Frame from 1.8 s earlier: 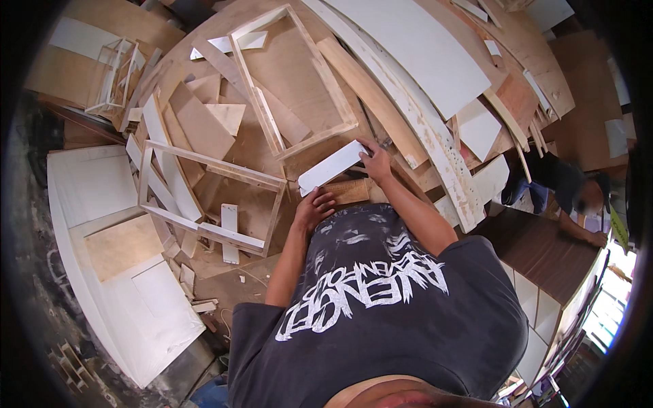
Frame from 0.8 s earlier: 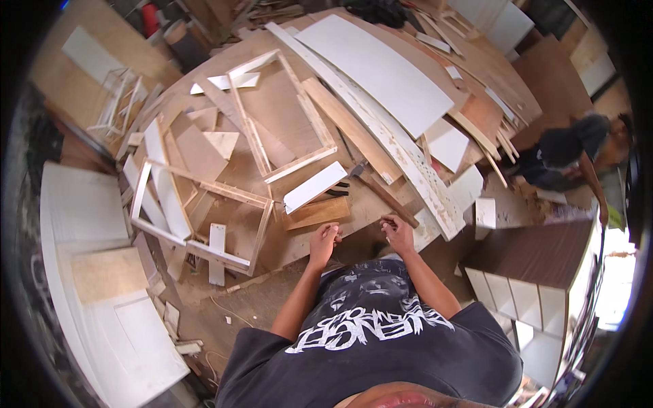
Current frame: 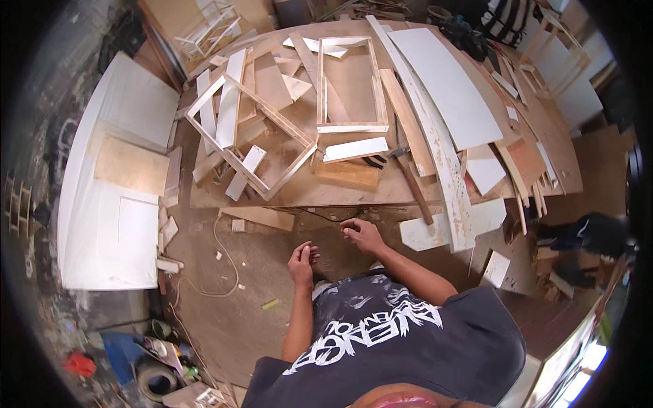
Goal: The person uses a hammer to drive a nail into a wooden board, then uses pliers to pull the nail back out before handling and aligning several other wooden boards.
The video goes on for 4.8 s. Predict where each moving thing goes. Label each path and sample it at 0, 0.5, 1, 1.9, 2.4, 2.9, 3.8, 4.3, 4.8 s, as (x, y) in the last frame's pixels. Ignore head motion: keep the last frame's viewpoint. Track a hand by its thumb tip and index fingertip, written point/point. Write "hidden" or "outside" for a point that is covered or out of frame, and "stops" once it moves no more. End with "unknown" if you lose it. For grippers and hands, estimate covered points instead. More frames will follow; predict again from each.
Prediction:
long wooden plank with one white face: (408, 121) (408, 121) (408, 121) (404, 119) (390, 128) (368, 107) (305, 96) (301, 100) (301, 101)
short white board with one bent nail: (356, 149) (356, 149) (356, 149) (356, 149) (356, 149) (356, 149) (356, 149) (361, 163) (352, 147)
left hand: (305, 247)/(309, 242) (272, 258)/(277, 255) (330, 233)/(335, 230) (354, 186)/(357, 188) (376, 137)/(386, 144) (362, 149)/(366, 135) (323, 137)/(308, 125) (310, 141)/(297, 126) (308, 147)/(292, 131)
right hand: (346, 230)/(343, 225) (324, 249)/(325, 243) (383, 222)/(387, 216) (418, 160)/(420, 164) (387, 180)/(389, 168) (383, 182)/(386, 166) (324, 165)/(330, 153) (390, 159)/(402, 155) (360, 146)/(363, 139)

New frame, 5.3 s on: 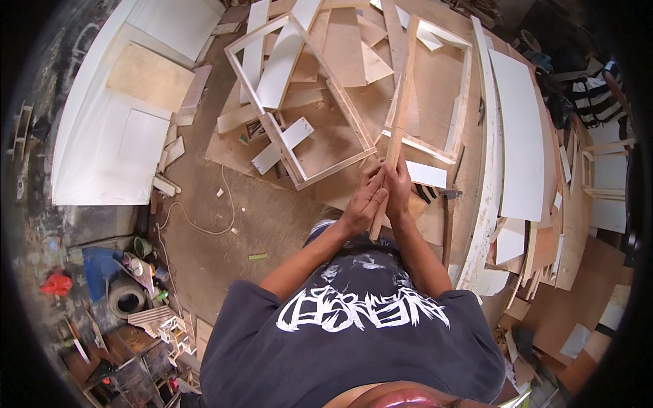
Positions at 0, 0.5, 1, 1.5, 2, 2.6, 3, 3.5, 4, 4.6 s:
long wooden plank with one white face: (398, 128) (370, 120) (378, 126) (426, 159) (460, 197) (489, 228) (492, 221) (491, 206) (495, 198) (490, 203)
short white board with two nails: (283, 146) (283, 146) (278, 153) (245, 171) (380, 193) (439, 243) (444, 246) (445, 233) (439, 219) (418, 198)
left hand: (382, 190)/(386, 165) (272, 157)/(262, 145) (271, 162)/(269, 158) (235, 179)/(231, 175) (357, 211)/(353, 187) (411, 248)/(409, 225) (416, 259)/(414, 232) (417, 259)/(419, 228) (415, 248)/(415, 219) (389, 228)/(394, 196)
right hand: (384, 164)/(393, 144) (364, 180)/(362, 157) (357, 196)/(360, 171) (379, 207)/(389, 190) (434, 231)/(433, 200) (468, 257)/(469, 222) (469, 255)/(469, 222) (452, 236)/(458, 219) (444, 225)/(470, 204) (433, 208)/(464, 199)

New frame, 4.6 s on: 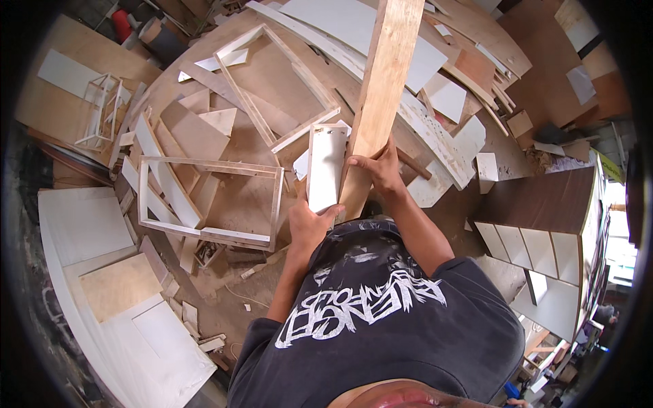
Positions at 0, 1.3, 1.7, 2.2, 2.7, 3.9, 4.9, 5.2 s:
long wooden plank with one white face: (380, 102) (369, 152) (369, 159) (368, 141) (354, 148) (341, 167) stops
short white board with two nails: (325, 168) (329, 196) (333, 198) (325, 192) (318, 186) (320, 198) stops
left hand: (342, 207)/(320, 184) (309, 213)/(309, 209) (317, 214)/(317, 210) (307, 212)/(304, 206) (300, 208)/(295, 203) (304, 225)/(298, 223) stops
right hand: (346, 160)/(363, 124) (373, 141)/(371, 144) (380, 146)/(379, 149) (378, 123)/(373, 127) (365, 129)/(364, 134) (347, 174)/(335, 171) (353, 178)/(339, 174) (354, 179)/(338, 174)

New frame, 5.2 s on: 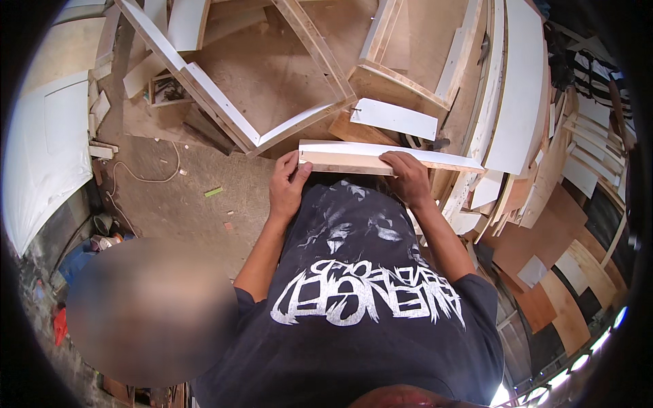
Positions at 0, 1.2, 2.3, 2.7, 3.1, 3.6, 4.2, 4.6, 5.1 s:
long wooden plank with one white face: (396, 155) (413, 147) (480, 92) (483, 108) (505, 103) (539, 224) (547, 263) (541, 263) (496, 189)
short white board with two nails: (346, 160) (463, 166) (532, 184) (555, 166) (566, 162) (560, 128) (529, 153) (515, 130) (499, 110)
left hand: (308, 165)/(299, 153) (357, 144)/(362, 132) (421, 107)/(415, 101) (406, 131)/(406, 119) (429, 162)/(436, 149) (530, 220)/(586, 202) (590, 242)/(611, 223) (583, 240)/(614, 217) (583, 230)/(623, 209)
right hand: (388, 172)/(385, 157) (438, 184)/(442, 188) (500, 189)/(502, 180) (522, 166)/(528, 156) (524, 157)/(534, 148) (507, 150)/(524, 133) (487, 183)/(506, 164) (474, 173)/(490, 148) (463, 162)/(482, 132)

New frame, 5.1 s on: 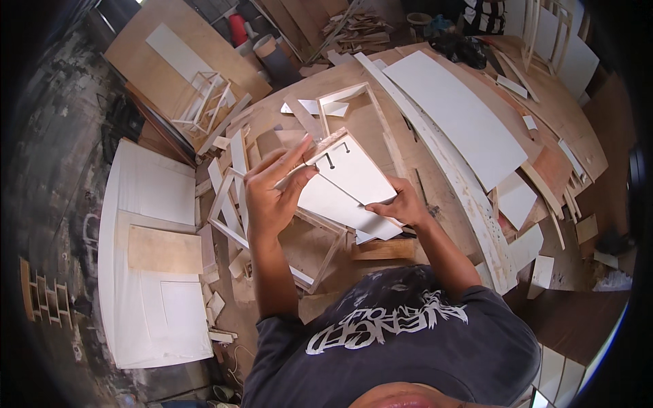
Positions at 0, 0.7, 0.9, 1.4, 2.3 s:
long wooden plank with one white face: (332, 204) (328, 207) (325, 209) (355, 225) (386, 252)
short white board with two nails: (353, 171) (348, 172) (345, 176) (323, 205) (343, 243)
left hand: (316, 169)/(305, 138) (309, 172)/(297, 159) (303, 177)/(290, 164) (280, 226)/(272, 221) (314, 261)/(309, 260)
right hand: (368, 209)/(365, 187) (363, 211)/(357, 186) (357, 212)/(354, 189) (365, 217)/(356, 192) (379, 248)/(367, 233)

